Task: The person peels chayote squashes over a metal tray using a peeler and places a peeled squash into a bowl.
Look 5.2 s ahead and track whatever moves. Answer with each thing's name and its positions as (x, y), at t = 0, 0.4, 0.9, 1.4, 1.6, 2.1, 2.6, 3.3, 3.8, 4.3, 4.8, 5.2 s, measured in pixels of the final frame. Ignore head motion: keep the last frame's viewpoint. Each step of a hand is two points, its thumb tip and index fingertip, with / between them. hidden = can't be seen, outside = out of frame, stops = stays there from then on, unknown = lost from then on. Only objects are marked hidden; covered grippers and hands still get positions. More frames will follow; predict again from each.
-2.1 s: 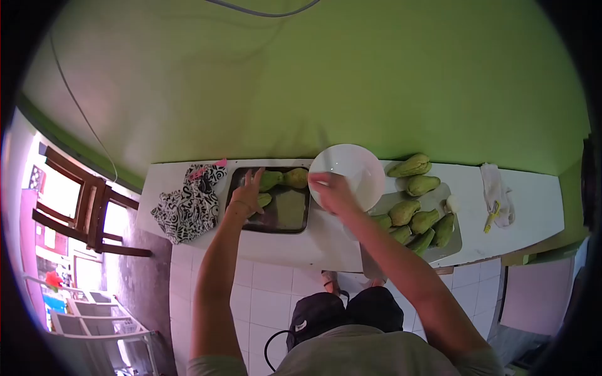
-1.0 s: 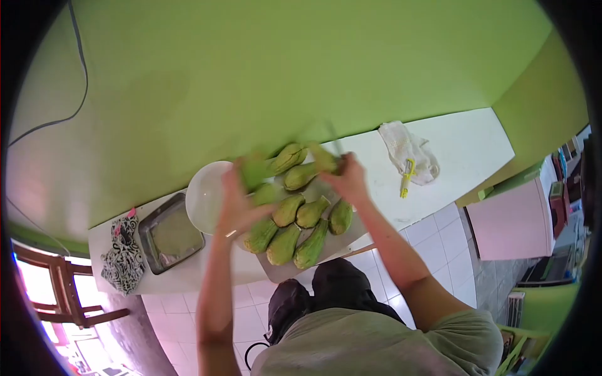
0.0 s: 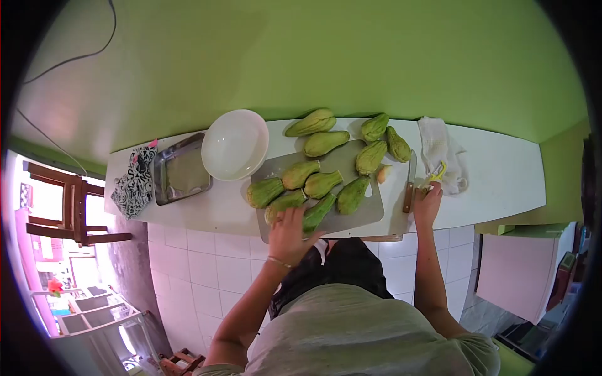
long green chayote: (317, 213) (259, 199) (194, 193) (179, 181) (184, 190) (175, 204) (180, 201) (184, 204) (186, 198) (187, 199) (182, 194) (177, 198)
yellow peeler: (434, 176) (453, 180) (447, 182) (317, 161) (216, 178) (169, 193) (164, 210) (169, 194) (166, 174) (171, 181) (168, 171) (170, 178)
metal tray: (182, 169) (182, 169) (190, 178) (177, 185) (177, 187) (182, 187) stops
white cloth: (442, 155) (432, 155) (423, 166) stops
left hand: (315, 227)/(302, 211) (256, 221)/(240, 204) (184, 194)/(186, 189) (161, 185)/(169, 177) (157, 187)/(175, 188) (149, 202)/(162, 202) (154, 201)/(163, 199) (160, 201)/(169, 202) (163, 197)/(170, 198) (164, 194)/(171, 196) (158, 190)/(168, 189) (154, 190)/(165, 191)
right hand: (421, 188)/(434, 182) (443, 191)/(448, 189) (445, 197)/(447, 194) (307, 170)/(305, 175) (206, 181)/(214, 176) (162, 204)/(166, 203) (156, 209)/(169, 210) (162, 194)/(175, 193) (158, 176)/(171, 178) (165, 184)/(178, 187) (160, 174)/(172, 177) (163, 180)/(175, 182)

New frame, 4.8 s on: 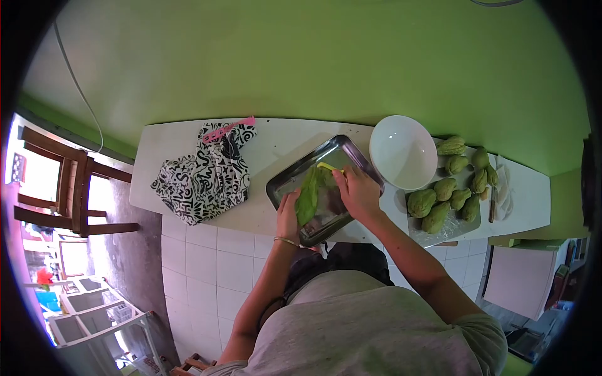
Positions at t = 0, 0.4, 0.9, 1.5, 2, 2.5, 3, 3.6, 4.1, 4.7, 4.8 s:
yellow peeler: (328, 167) (317, 176) (306, 199) (341, 152) (333, 170) (338, 172) (323, 184) (324, 173) (315, 192) (336, 155) (338, 160)
left hand: (292, 191)/(303, 189) (292, 191)/(312, 194) (282, 194)/(295, 193) (287, 190)/(297, 191) (287, 192)/(306, 187) (300, 194)/(323, 191) (294, 193)/(302, 192) (294, 199)/(307, 204) (291, 193)/(306, 195) stops
right hand: (336, 173)/(343, 178) (322, 179)/(332, 184) (313, 200)/(326, 205) (338, 167)/(349, 167) (341, 182)/(347, 180) (341, 181)/(345, 183) (329, 191)/(336, 205) (328, 178)/(341, 187) (319, 197)/(332, 205) (336, 159)/(347, 168) (336, 162)/(348, 173)

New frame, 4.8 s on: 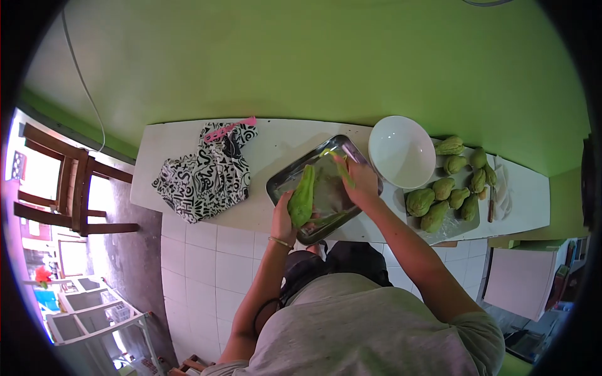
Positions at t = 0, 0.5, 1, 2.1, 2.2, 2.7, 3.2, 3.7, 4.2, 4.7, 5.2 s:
long green chayote: (302, 198) (306, 195) (303, 198) (307, 195) (307, 196) (306, 195) (310, 198) (308, 189) (315, 198) (309, 189) (312, 192)
yellow peeler: (338, 159) (308, 188) (342, 138) (331, 158) (315, 184) (309, 200) (329, 147) (309, 197) (332, 143) (313, 192) (328, 142)
left hand: (288, 192)/(306, 194) (289, 188)/(309, 189) (293, 194)/(306, 193) (320, 215)/(306, 195) (319, 213)/(306, 194) (316, 217)/(301, 198) (323, 220)/(302, 197) (317, 213)/(298, 193) (325, 221)/(307, 200) (315, 207)/(301, 191) (320, 209)/(299, 195)
right hand: (335, 161)/(347, 172) (312, 191)/(327, 196) (344, 146)/(341, 166) (332, 167)/(341, 176) (323, 186)/(332, 190) (315, 202)/(327, 205) (331, 157)/(341, 166) (311, 201)/(325, 201) (334, 150)/(345, 157) (318, 197)/(330, 201) (329, 148)/(341, 156)

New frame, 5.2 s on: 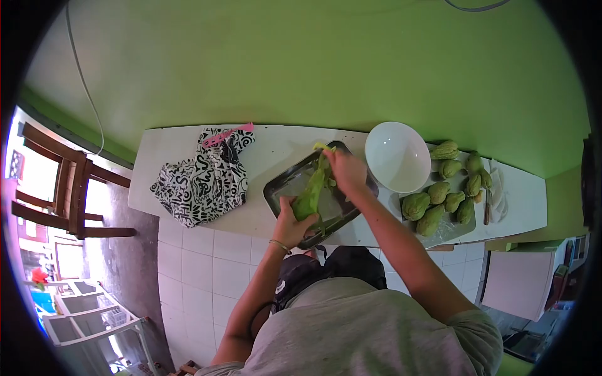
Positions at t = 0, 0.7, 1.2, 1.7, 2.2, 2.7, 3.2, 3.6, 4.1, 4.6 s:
yellow peeler: (324, 148) (315, 184) (323, 162) (309, 177) (306, 195) (325, 152) (306, 196) (341, 143) (308, 199) (351, 145)
left hand: (317, 213)/(296, 200) (316, 212)/(304, 193) (313, 212)/(305, 197) (317, 219)/(303, 202) (312, 214)/(299, 196) (319, 218)/(306, 202) (313, 213)/(302, 196) (319, 219)/(309, 203) (285, 192)/(303, 195) (288, 194)/(300, 191)
right hand: (325, 153)/(337, 161) (319, 191)/(330, 195) (325, 171)/(335, 179) (316, 180)/(328, 182) (312, 200)/(324, 204) (327, 158)/(337, 165) (310, 201)/(322, 204) (339, 153)/(347, 161) (313, 203)/(323, 209) (339, 158)/(344, 171)

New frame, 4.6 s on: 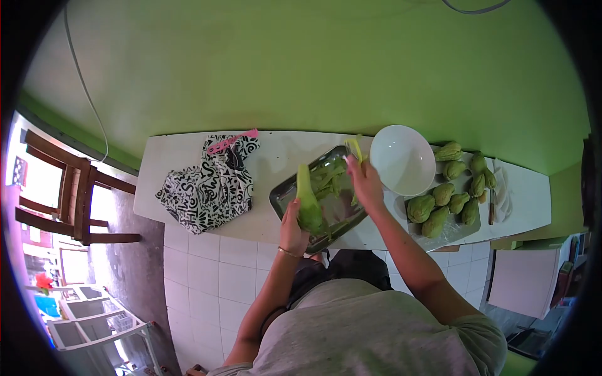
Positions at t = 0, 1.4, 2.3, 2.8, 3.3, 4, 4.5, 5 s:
long green chayote: (309, 203) (313, 198) (321, 204) (319, 204) (315, 202) (312, 198) (305, 200) (316, 210)
yellow peeler: (356, 150) (319, 189) (338, 169) (332, 169) (335, 167) (314, 203) (324, 190) (338, 163)
left hand: (294, 200)/(306, 197) (326, 207)/(320, 219) (326, 217)/(311, 215) (323, 216)/(304, 214) (317, 216)/(299, 212) (321, 212)/(305, 210) (319, 218)/(304, 208) (329, 234)/(316, 221)
right hand: (344, 164)/(349, 175) (325, 195)/(335, 193) (338, 179)/(349, 187) (334, 176)/(344, 183) (336, 176)/(346, 182) (324, 200)/(335, 203) (324, 203)/(336, 203) (338, 176)/(347, 178)

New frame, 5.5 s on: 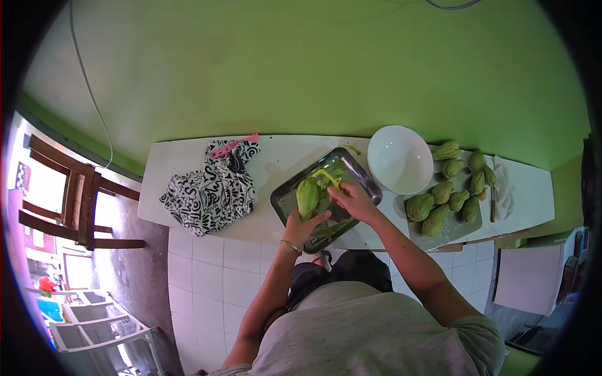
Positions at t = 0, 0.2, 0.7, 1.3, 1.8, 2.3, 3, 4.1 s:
long green chayote: (308, 197) (308, 199) (312, 205) (311, 200) (304, 194) (318, 196) (317, 196) (332, 172)
yellow peeler: (326, 177) (316, 195) (322, 190) (327, 181) (309, 185) (334, 170) (321, 192) (356, 171)
left hand: (329, 215)/(317, 212) (329, 218)/(318, 215) (323, 216)/(320, 220) (324, 212)/(315, 212) (311, 204)/(305, 205) (324, 210)/(321, 217) (330, 209)/(324, 216) (334, 187)/(319, 176)
right hand: (329, 191)/(335, 200) (321, 205)/(332, 206) (325, 194)/(337, 199) (329, 192)/(339, 199) (314, 190)/(324, 193) (339, 175)/(347, 185) (323, 192)/(337, 192) (363, 176)/(363, 189)

